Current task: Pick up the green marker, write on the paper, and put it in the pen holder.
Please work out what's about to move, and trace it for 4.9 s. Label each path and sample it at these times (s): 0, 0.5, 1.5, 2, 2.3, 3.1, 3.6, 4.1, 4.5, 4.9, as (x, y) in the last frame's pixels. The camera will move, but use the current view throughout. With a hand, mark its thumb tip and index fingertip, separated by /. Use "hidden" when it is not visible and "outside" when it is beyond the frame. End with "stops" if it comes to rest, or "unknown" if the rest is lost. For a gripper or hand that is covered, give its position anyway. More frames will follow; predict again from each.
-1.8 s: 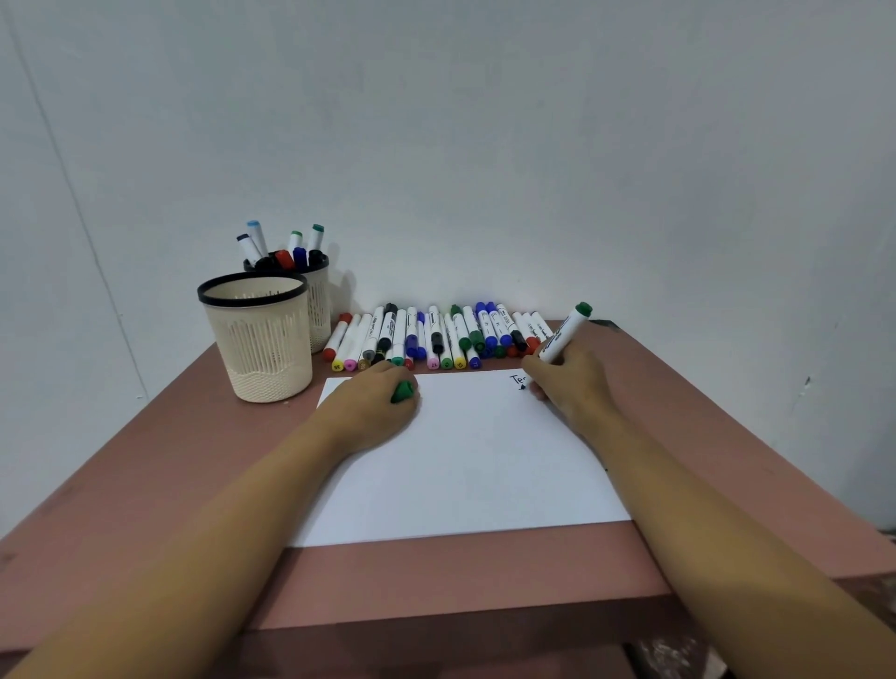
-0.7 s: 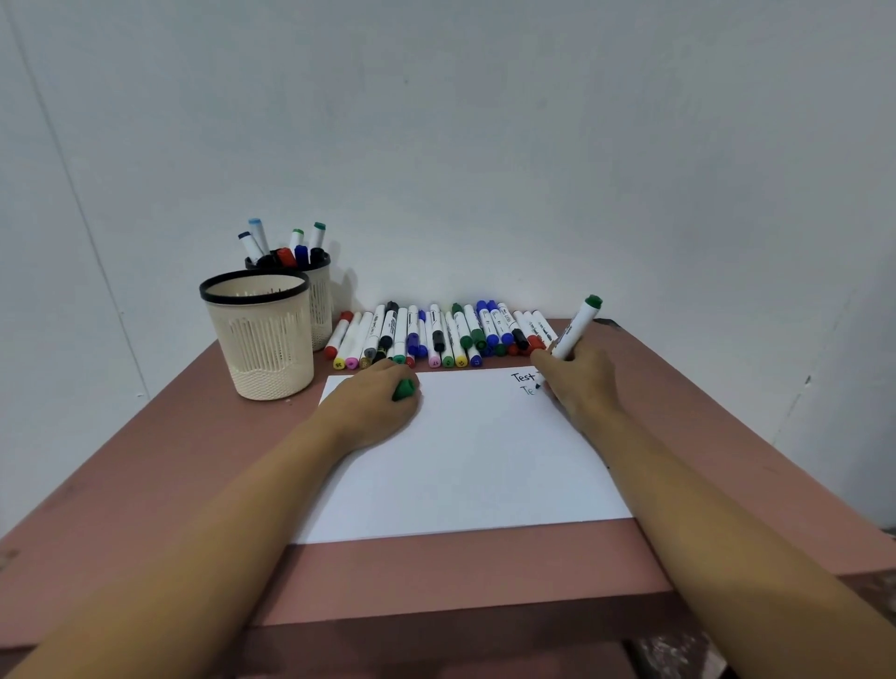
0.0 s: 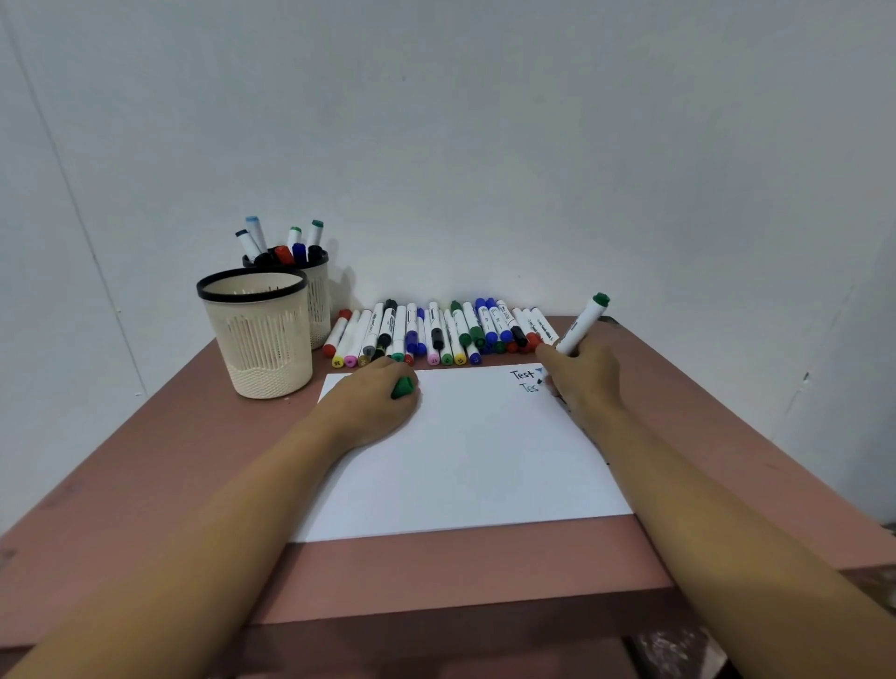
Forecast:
green marker: (577, 332) (576, 333) (553, 315) (517, 326) (505, 331) (497, 325) (480, 350) (487, 338) (461, 332) (377, 298)
green marker cap: (403, 386) (403, 387) (412, 353) (433, 368) (440, 362) hidden hidden (442, 356) (415, 331) (347, 258)
left hand: (418, 385)/(418, 381) (419, 386)/(419, 381) (430, 352)/(413, 364) (446, 373)/(439, 366) (453, 365)/(449, 358) (454, 341)/(445, 373) (445, 321)/(429, 364) (436, 322)/(442, 370) (427, 324)/(428, 333) (365, 255)/(361, 258)
right hand: (539, 347)/(550, 356) (540, 352)/(553, 360) (537, 294)/(514, 325) (495, 310)/(484, 334) (476, 318)/(471, 349) (467, 312)/(454, 337) (490, 320)/(517, 362) (498, 315)/(514, 335) (501, 297)/(490, 318) (471, 380)/(467, 381)

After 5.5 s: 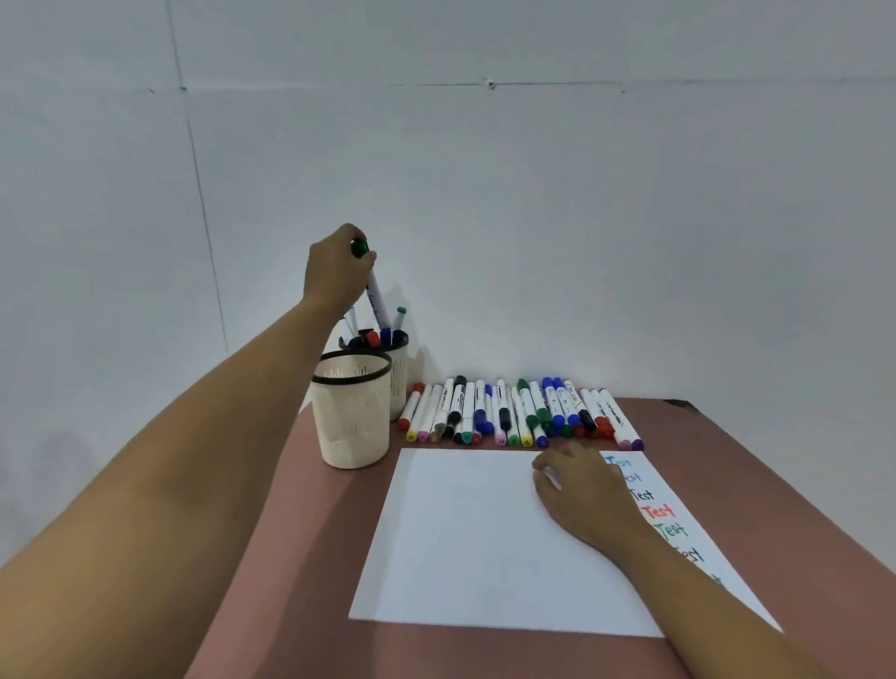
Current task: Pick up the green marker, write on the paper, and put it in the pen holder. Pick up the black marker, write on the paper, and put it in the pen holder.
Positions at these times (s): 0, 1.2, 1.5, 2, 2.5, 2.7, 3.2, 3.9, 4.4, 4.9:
green marker: (374, 291) (385, 337) stops
green marker cap: (360, 249) (385, 334) stops
black marker: (503, 408) (503, 408) (503, 408) (499, 396) (465, 393) (478, 393) (546, 428) (646, 417) (644, 429) (644, 429)
black marker cap: (505, 421) (505, 421) (505, 421) (502, 426) (499, 432) (485, 456) hidden hidden hidden hidden
left hand: (368, 252)/(364, 244) (466, 455)/(461, 480) (470, 456)/(471, 459) (470, 454)/(470, 455) (495, 410)/(507, 436) (491, 420)/(491, 438) (525, 444)/(500, 462) (448, 442)/(460, 434) (449, 460)/(462, 452) (449, 458)/(462, 451)
right hand: (537, 462)/(532, 455) (543, 467)/(531, 464) (523, 416)/(535, 432) (520, 400)/(525, 414) (504, 436)/(500, 454) (523, 409)/(526, 459) (533, 406)/(537, 432) (600, 430)/(602, 429) (605, 448)/(617, 456) (606, 449)/(613, 460)

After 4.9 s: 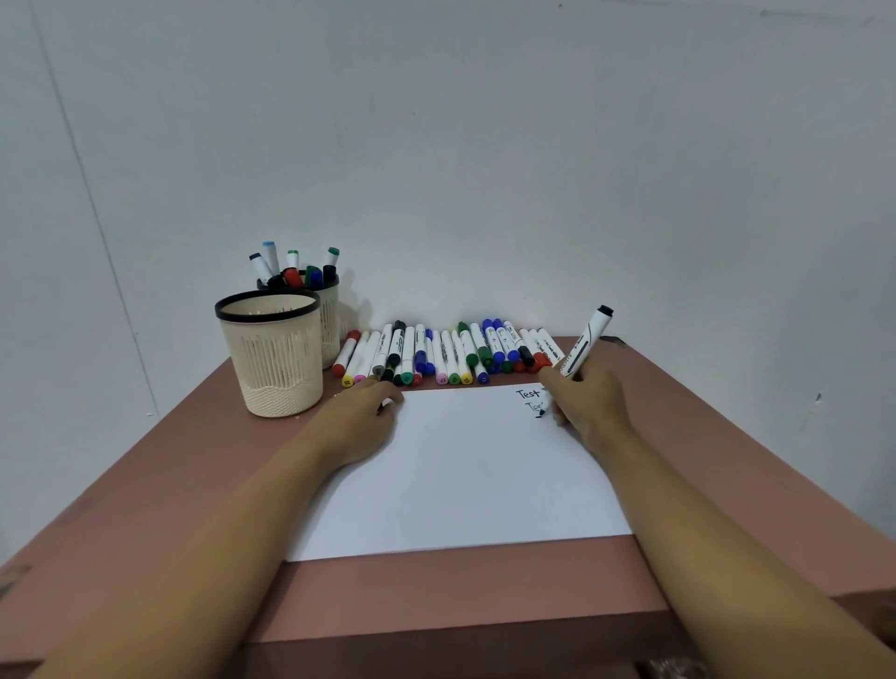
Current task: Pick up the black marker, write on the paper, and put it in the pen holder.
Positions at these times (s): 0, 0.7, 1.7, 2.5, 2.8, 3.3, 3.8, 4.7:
black marker: (581, 349) (579, 348) (593, 347) (599, 345) (603, 345) (552, 335) (516, 346) (490, 349)
black marker cap: hidden hidden hidden hidden hidden (416, 382) (439, 390) hidden
left hand: (389, 399)/(402, 392) (389, 401)/(402, 392) (389, 400)/(402, 394) (390, 396)/(403, 390) (386, 383)/(399, 381) (423, 383)/(433, 365) (457, 393)/(455, 346) (446, 365)/(449, 374)
right hand: (544, 378)/(551, 387) (547, 371)/(557, 388) (559, 362)/(569, 383) (566, 364)/(570, 381) (565, 367)/(564, 374) (507, 347)/(503, 364) (471, 353)/(471, 370) (453, 353)/(449, 367)

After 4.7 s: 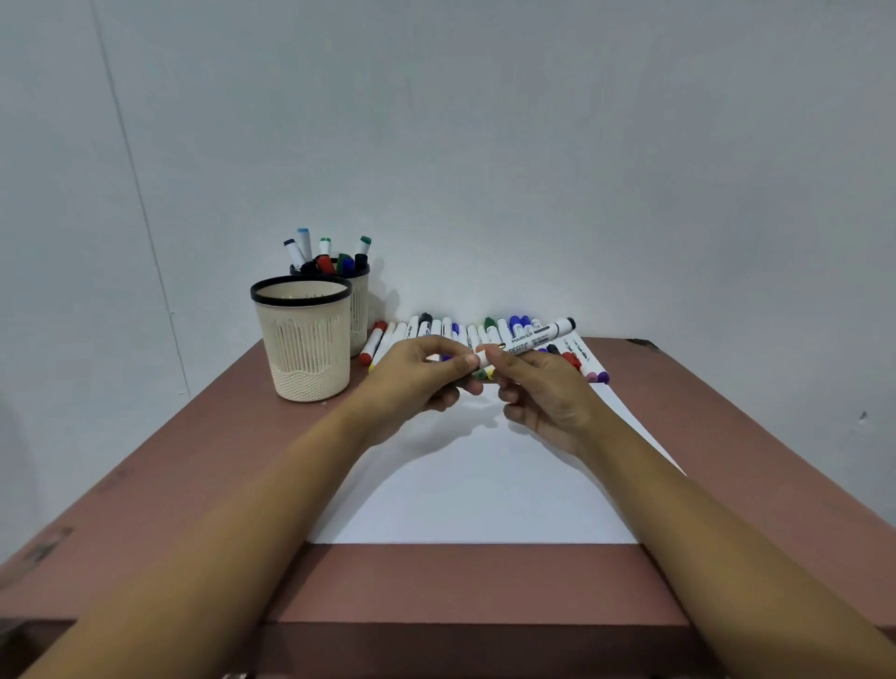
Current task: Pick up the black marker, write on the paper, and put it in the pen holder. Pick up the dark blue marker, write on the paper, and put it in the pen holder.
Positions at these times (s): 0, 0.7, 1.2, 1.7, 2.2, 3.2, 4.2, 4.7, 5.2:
black marker: (522, 344) (384, 246) (327, 220) (331, 250) stops
black marker cap: hidden (361, 194) (322, 186) (331, 248) stops
dark blue marker: (447, 338) (447, 338) (447, 338) (447, 338) (447, 338) (449, 336) (490, 316) (517, 347) (578, 344)
dark blue marker cap: (447, 350) (447, 350) (447, 350) (447, 350) (447, 350) hidden (450, 366) (463, 384) (424, 377)
left hand: (477, 358)/(478, 368) (376, 199)/(361, 173) (328, 194)/(324, 176) (317, 210)/(324, 218) (457, 380)/(461, 380) (454, 392)/(454, 392) (470, 353)/(466, 364) (490, 369)/(487, 374) (428, 370)/(431, 361)
right hand: (484, 346)/(479, 361) (505, 389)/(500, 382) (503, 388)/(497, 378) (504, 388)/(496, 377) (508, 389)/(499, 386) (459, 342)/(454, 347) (494, 323)/(490, 348) (497, 334)/(495, 361) (564, 327)/(541, 336)

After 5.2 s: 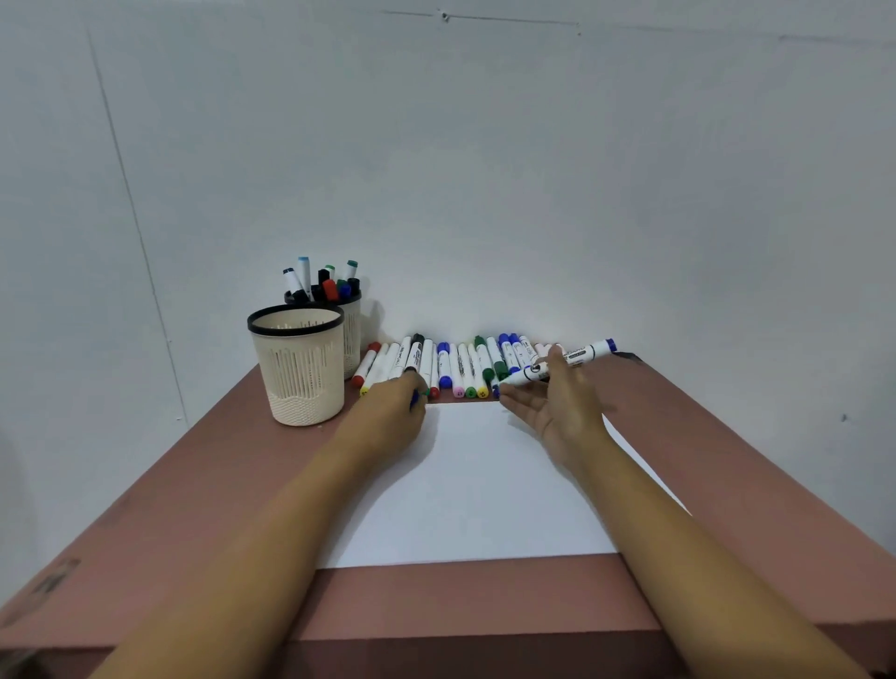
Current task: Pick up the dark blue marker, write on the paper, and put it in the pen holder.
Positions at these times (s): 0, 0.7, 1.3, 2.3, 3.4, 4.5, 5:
dark blue marker: (560, 363) (619, 380) (616, 382) (616, 383) (623, 381) (625, 378) (565, 347)
dark blue marker cap: (416, 398) (416, 425) (415, 425) (415, 425) (415, 424) (412, 419) (428, 404)
left hand: (419, 391)/(421, 383) (440, 421)/(435, 405) (441, 420)/(436, 406) (440, 420)/(434, 406) (440, 421)/(436, 406) (421, 422)/(414, 421) (435, 406)/(438, 398)
right hand: (547, 346)/(525, 355) (577, 407)/(584, 410) (573, 410)/(583, 412) (575, 411)/(588, 419) (582, 403)/(594, 415) (585, 400)/(588, 404) (524, 352)/(511, 360)

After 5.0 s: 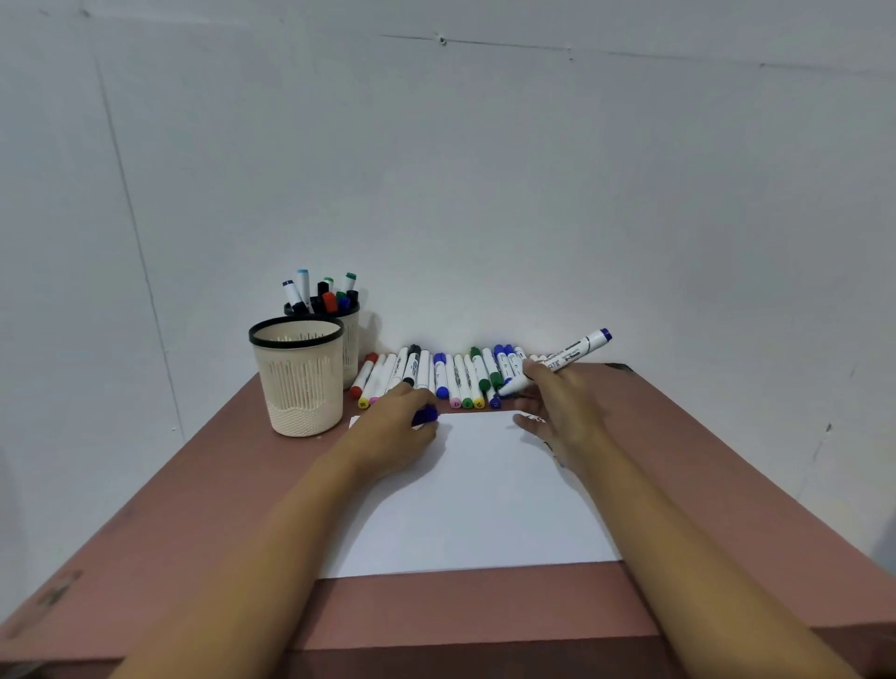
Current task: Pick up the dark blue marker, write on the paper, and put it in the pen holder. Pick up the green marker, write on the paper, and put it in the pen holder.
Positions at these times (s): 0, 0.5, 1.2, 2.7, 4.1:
dark blue marker: (560, 360) (517, 372) (513, 374) (316, 252) (322, 295)
dark blue marker cap: (426, 414) (443, 414) hidden (302, 210) (322, 293)
left hand: (434, 417)/(436, 408) (458, 419)/(446, 396) (467, 391)/(468, 418) (312, 221)/(303, 204) (442, 434)/(443, 439)
right hand: (520, 364)/(508, 371) (478, 374)/(472, 386) (472, 377)/(466, 390) (487, 421)/(481, 416) (493, 419)/(484, 424)

